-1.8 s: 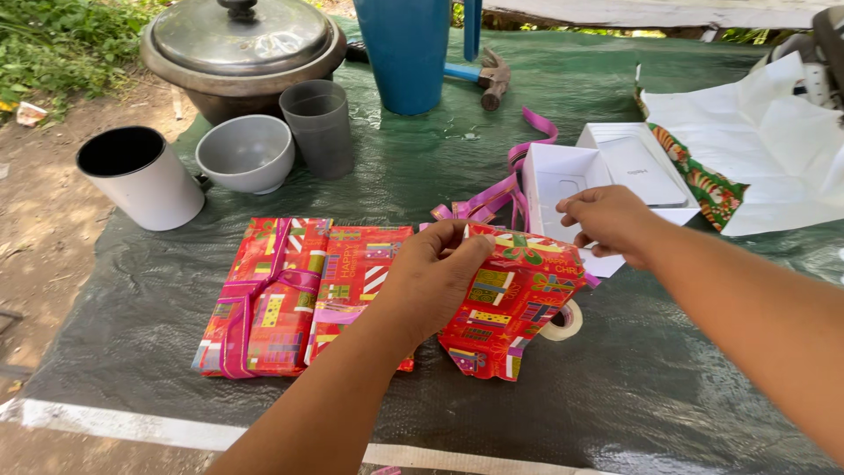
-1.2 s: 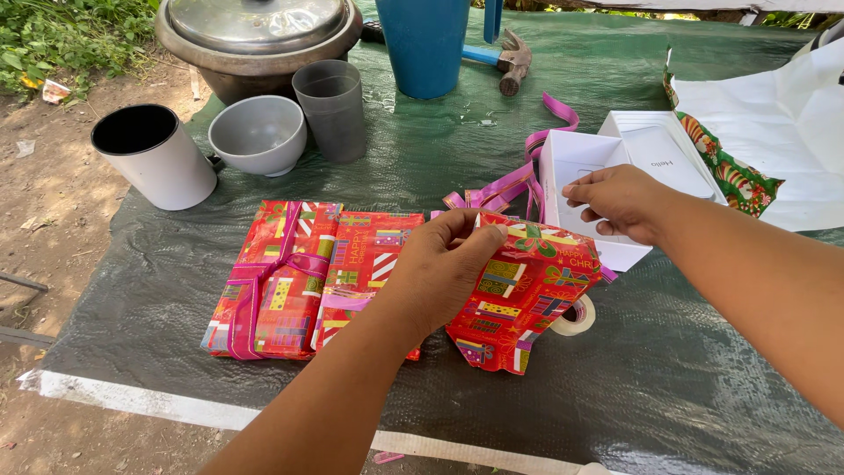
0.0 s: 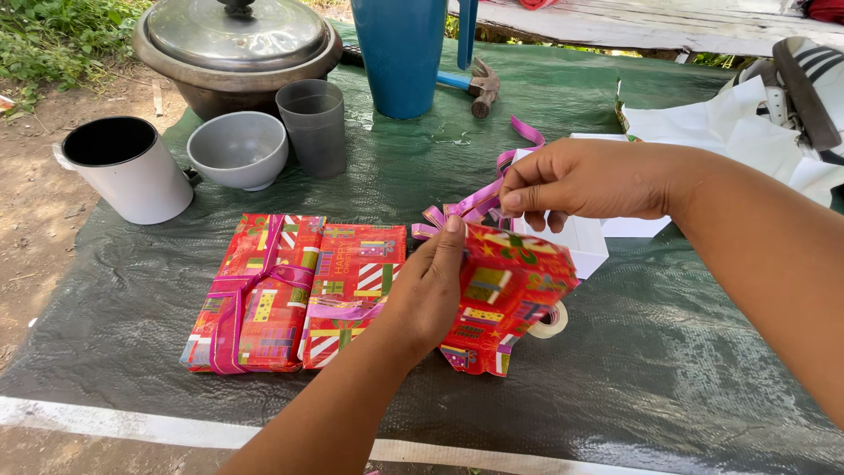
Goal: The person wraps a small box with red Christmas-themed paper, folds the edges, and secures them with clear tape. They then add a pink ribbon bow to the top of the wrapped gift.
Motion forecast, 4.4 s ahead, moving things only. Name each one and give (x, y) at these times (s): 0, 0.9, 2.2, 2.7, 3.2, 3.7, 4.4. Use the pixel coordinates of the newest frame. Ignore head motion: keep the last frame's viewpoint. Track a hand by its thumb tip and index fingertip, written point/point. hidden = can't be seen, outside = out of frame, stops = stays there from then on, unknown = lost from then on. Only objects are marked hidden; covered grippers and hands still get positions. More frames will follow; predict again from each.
left hand: (457, 214)/(498, 246) (492, 250)/(479, 231) (465, 241)/(433, 212) (464, 241)/(434, 212) (471, 245)/(439, 212) stops
right hand: (500, 204)/(510, 222) (508, 244)/(501, 230) (473, 232)/(489, 236) (482, 214)/(490, 218) (481, 235)/(480, 231) (483, 237)/(483, 236) (481, 254)/(500, 212)

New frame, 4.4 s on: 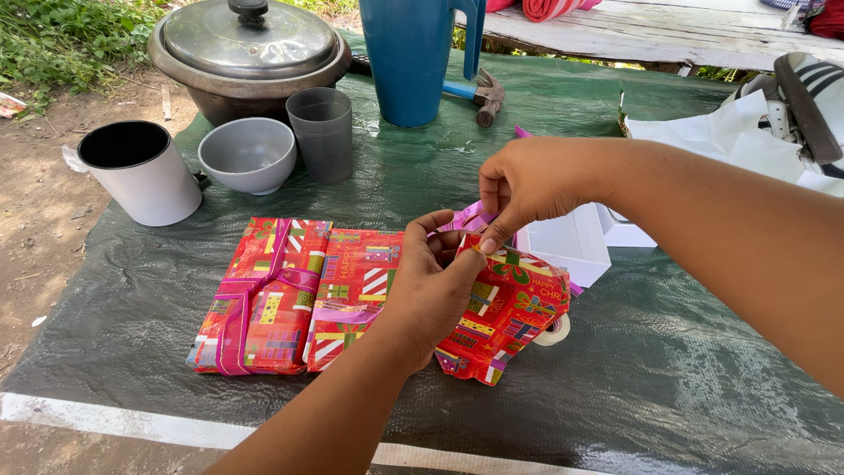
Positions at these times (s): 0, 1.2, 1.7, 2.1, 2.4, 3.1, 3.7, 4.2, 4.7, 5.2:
small box in red Christmas wrapping paper: (501, 306) (526, 299) (643, 292) (788, 329) outside outside outside outside outside outside
left hand: (481, 247)/(450, 217) (483, 215)/(476, 202) (600, 192)/(583, 181) (782, 206)/(761, 205) outside outside outside outside outside outside
right hand: (486, 257)/(504, 216) (534, 325)/(531, 279) (650, 322)/(653, 265) (798, 376)/(807, 312) outside outside outside outside outside outside

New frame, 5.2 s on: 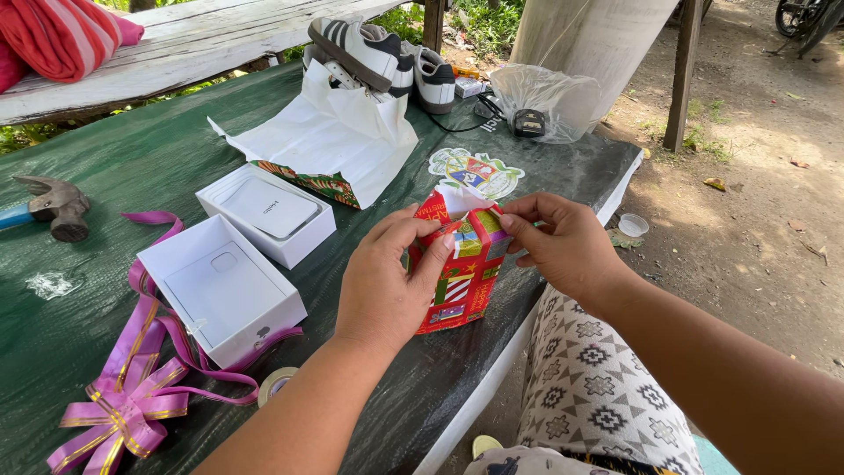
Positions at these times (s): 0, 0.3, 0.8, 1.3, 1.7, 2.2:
left hand: (449, 240)/(433, 230) (439, 241)/(431, 223) (428, 242)/(408, 201) (424, 231)/(426, 222) (420, 228)/(424, 224) (423, 223)/(435, 210)
right hand: (504, 220)/(501, 218) (494, 229)/(494, 223) (479, 233)/(481, 232) (480, 216)/(477, 220) (478, 217)/(476, 212) (482, 218)/(483, 210)

